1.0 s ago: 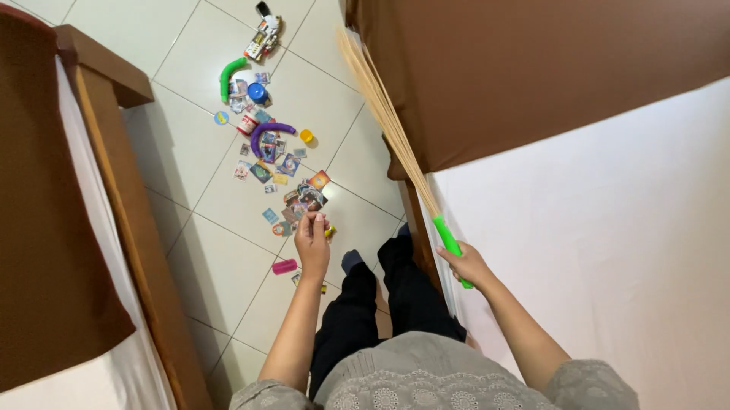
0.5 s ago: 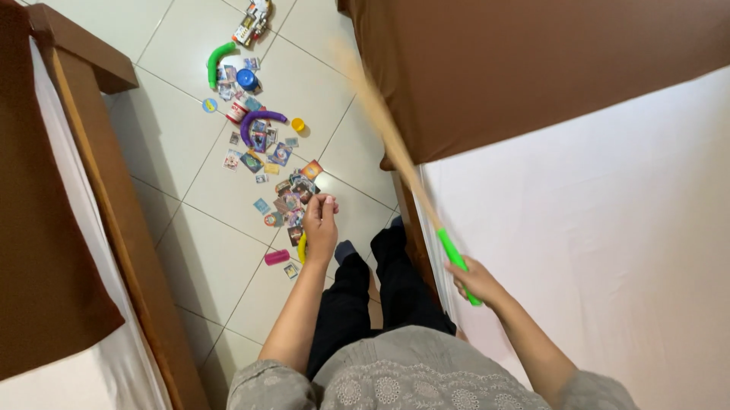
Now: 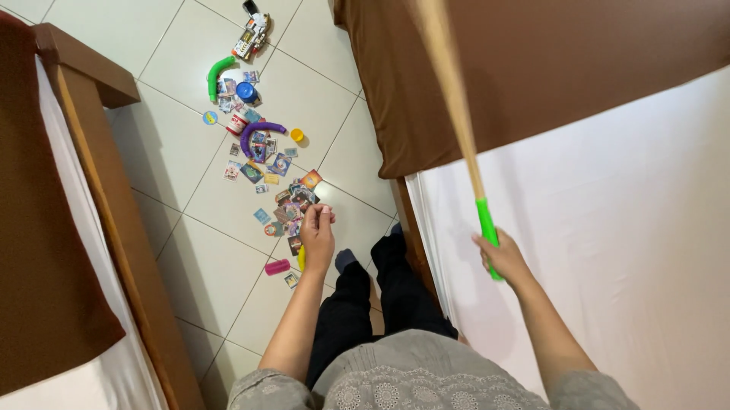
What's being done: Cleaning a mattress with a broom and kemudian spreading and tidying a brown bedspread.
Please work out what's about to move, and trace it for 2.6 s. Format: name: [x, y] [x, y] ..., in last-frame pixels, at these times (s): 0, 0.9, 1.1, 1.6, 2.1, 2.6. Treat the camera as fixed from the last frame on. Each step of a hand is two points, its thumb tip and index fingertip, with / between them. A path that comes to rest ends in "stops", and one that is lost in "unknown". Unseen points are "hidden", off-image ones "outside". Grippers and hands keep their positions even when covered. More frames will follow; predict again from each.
stick broom with green handle: [465, 139] outside [382, 65] [371, 22] [369, 83] [406, 32]
left hand: [327, 208]/[332, 211] [274, 184]/[279, 185] [285, 173]/[291, 176] [306, 142]/[310, 143] [316, 128]/[319, 129] [324, 127]/[326, 128]
right hand: [473, 237]/[481, 243] [419, 64]/[430, 70] [394, 117]/[405, 131] [382, 90]/[391, 98] [397, 129]/[406, 136] [425, 114]/[432, 116]

